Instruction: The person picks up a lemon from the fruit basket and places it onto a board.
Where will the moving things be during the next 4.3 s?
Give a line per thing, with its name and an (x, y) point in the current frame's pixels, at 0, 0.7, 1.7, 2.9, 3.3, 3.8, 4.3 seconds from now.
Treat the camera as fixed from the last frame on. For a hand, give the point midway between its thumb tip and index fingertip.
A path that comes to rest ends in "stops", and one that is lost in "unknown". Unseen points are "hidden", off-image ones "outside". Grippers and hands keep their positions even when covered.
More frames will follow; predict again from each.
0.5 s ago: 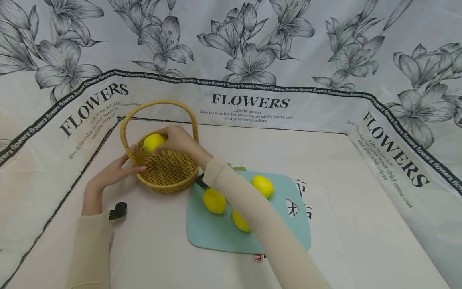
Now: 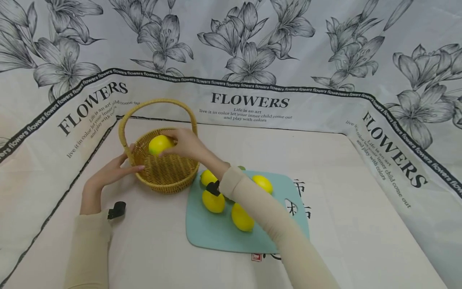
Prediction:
yellow lemon: (160, 146) (175, 151) (209, 161) (248, 183) (260, 195) (270, 209) (270, 210)
right hand: (168, 144) (182, 149) (218, 160) (257, 182) (269, 194) (278, 208) (278, 210)

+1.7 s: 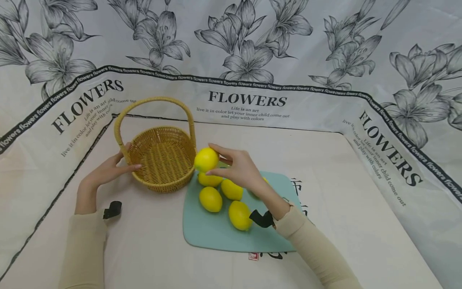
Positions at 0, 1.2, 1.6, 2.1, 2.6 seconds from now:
yellow lemon: (206, 160) (246, 182) (257, 194) (267, 208) (268, 209)
right hand: (215, 159) (255, 181) (267, 193) (275, 207) (276, 209)

